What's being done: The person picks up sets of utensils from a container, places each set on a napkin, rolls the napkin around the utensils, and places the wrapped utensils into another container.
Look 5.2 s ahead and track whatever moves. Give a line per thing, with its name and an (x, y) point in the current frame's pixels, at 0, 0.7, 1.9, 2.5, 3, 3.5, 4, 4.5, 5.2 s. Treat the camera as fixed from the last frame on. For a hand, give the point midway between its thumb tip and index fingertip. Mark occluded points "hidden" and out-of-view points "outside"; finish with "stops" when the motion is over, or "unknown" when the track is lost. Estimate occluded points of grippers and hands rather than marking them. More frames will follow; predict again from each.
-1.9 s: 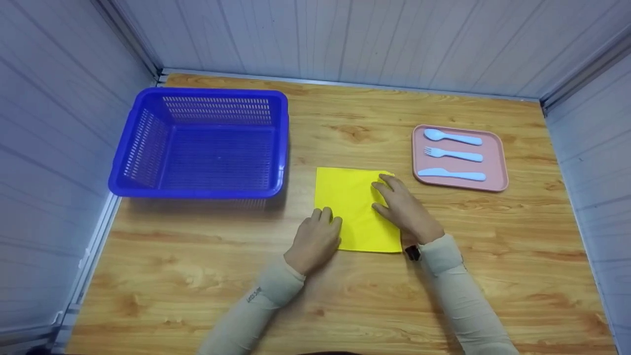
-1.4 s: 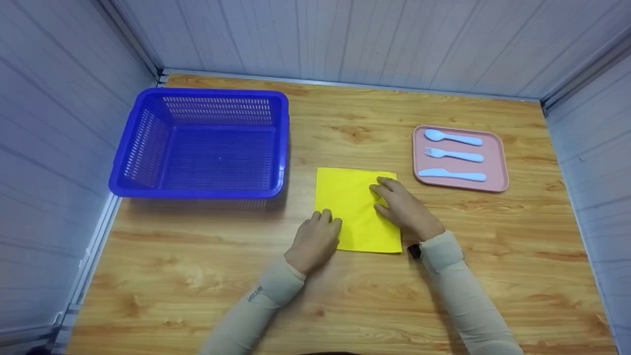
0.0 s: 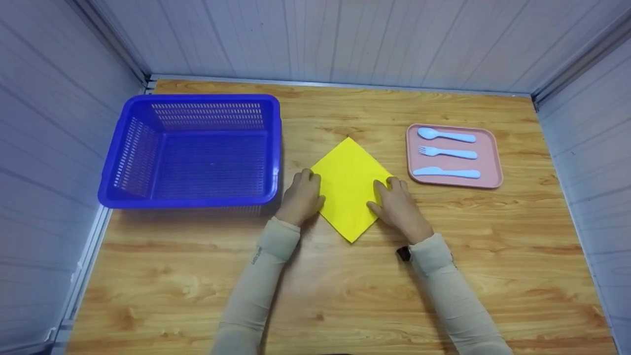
light blue plastic knife: (447, 173) (447, 173) (447, 173) (446, 172) (446, 168) (418, 150) (372, 151) (344, 158) (341, 161)
left hand: (316, 188) (317, 188) (388, 187) (413, 184) (410, 183) (362, 190) (321, 191) stops
right hand: (370, 191) (369, 191) (437, 169) (446, 171) (445, 167) (421, 155) (370, 152) (341, 158) (337, 161)

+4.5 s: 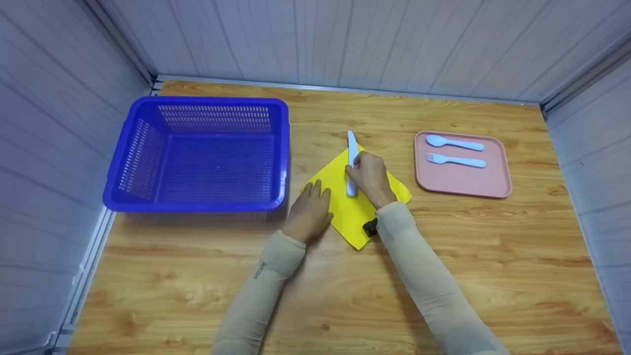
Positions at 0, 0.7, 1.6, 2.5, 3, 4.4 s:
light blue plastic fork: (456, 161) (456, 161) (456, 161) (453, 160) (455, 160) (360, 165)
left hand: (326, 199) (326, 200) (331, 196) (420, 194) (421, 195) (328, 199)
right hand: (349, 164) (344, 166) (346, 163) (445, 155) (450, 158) (357, 161)

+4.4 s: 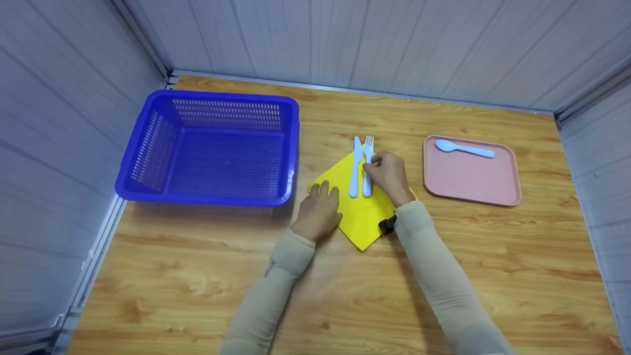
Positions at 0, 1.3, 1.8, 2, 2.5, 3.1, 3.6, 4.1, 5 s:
light blue plastic spoon: (464, 149) (464, 149) (464, 149) (464, 149) (464, 147) (466, 146) (427, 149) (377, 167) (372, 168)
left hand: (334, 199) (334, 200) (375, 192) (398, 193) (431, 199) (430, 198) (378, 192) (334, 197) (334, 198)
right hand: (365, 162) (360, 164) (387, 156) (411, 151) (460, 147) (465, 143) (423, 149) (373, 164) (370, 164)

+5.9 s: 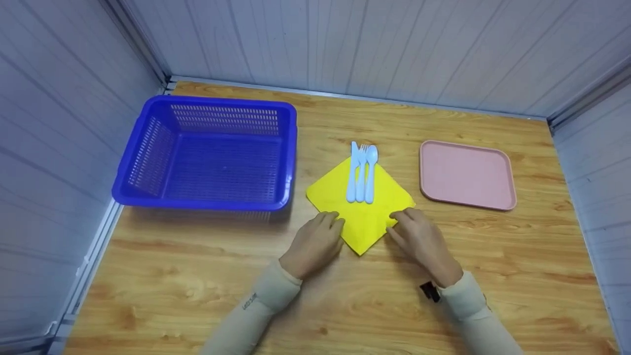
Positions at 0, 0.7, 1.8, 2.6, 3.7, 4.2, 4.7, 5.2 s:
yellow napkin: (361, 200) (361, 201) (361, 190) stops
left hand: (335, 225) (330, 227) (328, 196) (332, 183) (365, 198) stops
right hand: (386, 221) (376, 227) (387, 211) (391, 199) (391, 198) stops

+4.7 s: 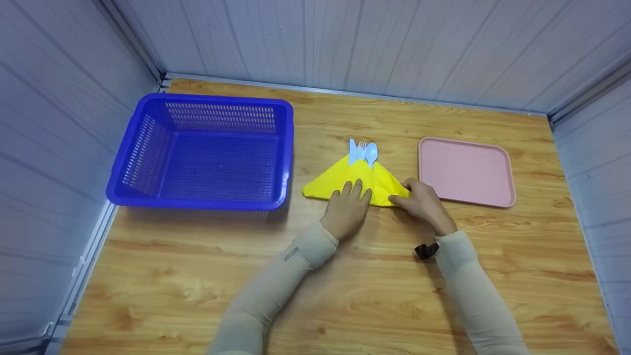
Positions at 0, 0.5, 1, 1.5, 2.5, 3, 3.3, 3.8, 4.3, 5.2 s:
left hand: (364, 195) (364, 197) (364, 197) (364, 198) (355, 206) (359, 200) (354, 203) (352, 205) (338, 202) (312, 186)
right hand: (392, 193) (391, 192) (378, 183) (372, 177) (367, 186) (362, 188) (360, 187) (353, 184) (348, 188) (347, 188)

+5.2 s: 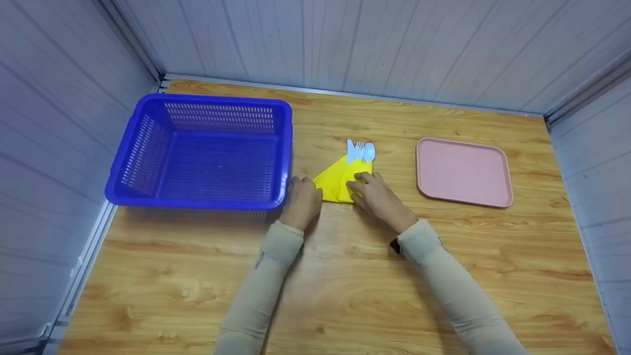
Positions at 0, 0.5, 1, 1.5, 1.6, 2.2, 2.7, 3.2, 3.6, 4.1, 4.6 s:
yellow napkin: (349, 182) (350, 181) (355, 180) (358, 179) stops
left hand: (310, 186) (324, 183) (337, 187) (353, 189) (353, 190) (355, 192) (357, 202) (363, 211) (353, 190) stops
right hand: (346, 188) (346, 188) (346, 188) (353, 184) (353, 185) (359, 185) (365, 183) stops

